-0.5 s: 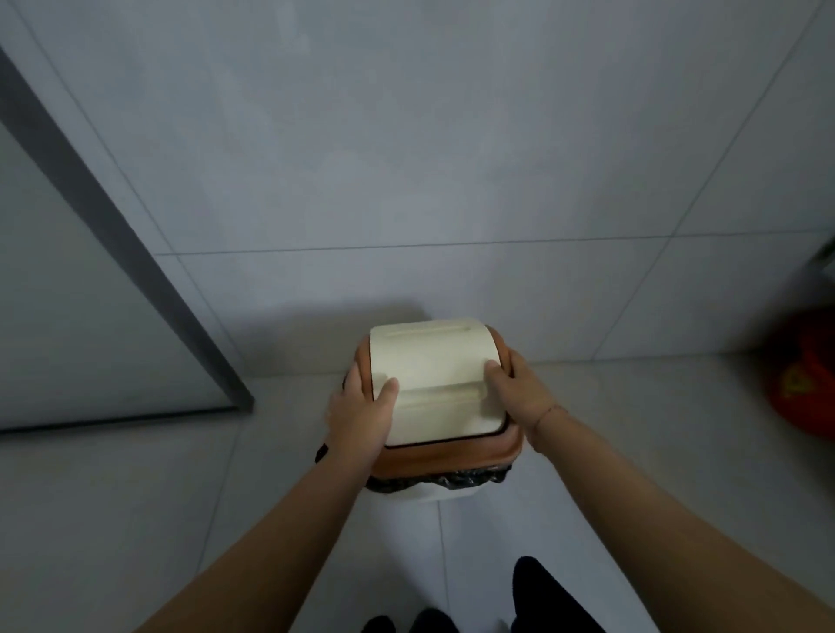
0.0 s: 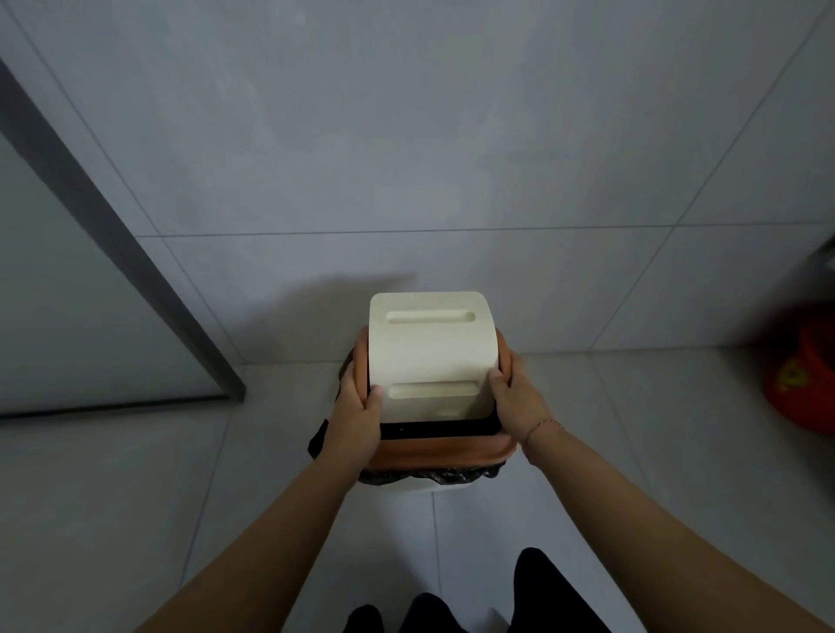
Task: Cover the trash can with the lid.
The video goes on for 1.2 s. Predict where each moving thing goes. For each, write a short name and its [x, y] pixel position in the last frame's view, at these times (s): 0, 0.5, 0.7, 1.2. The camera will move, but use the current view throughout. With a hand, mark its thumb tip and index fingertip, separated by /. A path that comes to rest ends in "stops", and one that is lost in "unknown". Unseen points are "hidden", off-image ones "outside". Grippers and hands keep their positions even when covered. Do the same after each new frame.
left hand: [376, 383]/[358, 351] [387, 375]/[370, 340] [371, 322]/[381, 328] [371, 325]/[367, 329]
right hand: [495, 364]/[500, 335] [483, 365]/[497, 349] [496, 323]/[498, 323] [499, 331]/[502, 330]

